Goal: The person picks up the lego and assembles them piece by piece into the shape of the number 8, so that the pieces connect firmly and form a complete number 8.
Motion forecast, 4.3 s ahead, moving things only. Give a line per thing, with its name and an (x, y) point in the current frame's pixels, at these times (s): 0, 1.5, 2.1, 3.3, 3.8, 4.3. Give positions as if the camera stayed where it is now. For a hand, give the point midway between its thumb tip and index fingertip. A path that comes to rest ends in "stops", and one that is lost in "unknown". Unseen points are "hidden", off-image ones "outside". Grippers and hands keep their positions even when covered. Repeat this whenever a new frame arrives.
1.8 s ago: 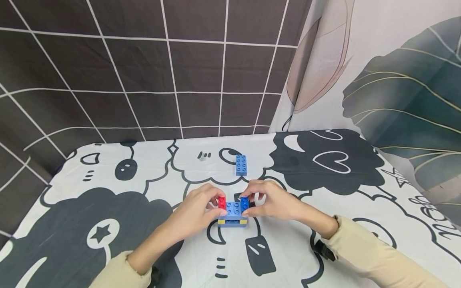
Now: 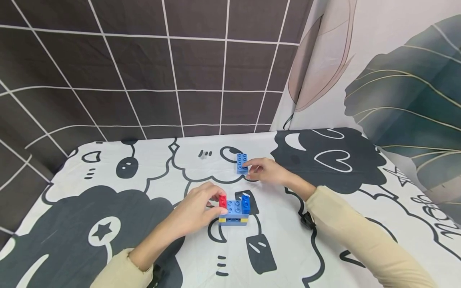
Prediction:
light blue 2x4 lego brick: (242, 163) (258, 170) (259, 174) (238, 196) stops
right hand: (248, 173) (268, 173) (270, 176) (250, 198) (248, 200) (247, 201)

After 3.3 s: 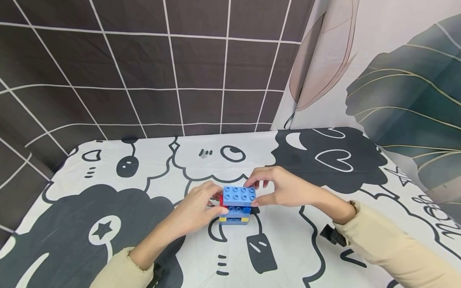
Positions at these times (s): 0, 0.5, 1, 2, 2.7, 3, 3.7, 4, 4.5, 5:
light blue 2x4 lego brick: (239, 196) (237, 197) (236, 197) (236, 198) (235, 198) (235, 199) (235, 200) (236, 197) (235, 190) (234, 175)
blue, yellow and red lego assembly: (234, 215) (234, 216) (234, 216) (234, 216) (234, 217) (234, 217) (235, 217) (234, 216) (234, 212) (234, 200)
left hand: (229, 205) (228, 204) (228, 204) (228, 199) (228, 200) (228, 201) (228, 201) (228, 198) (228, 191) (222, 182)
right hand: (251, 198) (249, 200) (248, 201) (249, 201) (249, 203) (249, 204) (249, 204) (249, 202) (248, 192) (250, 180)

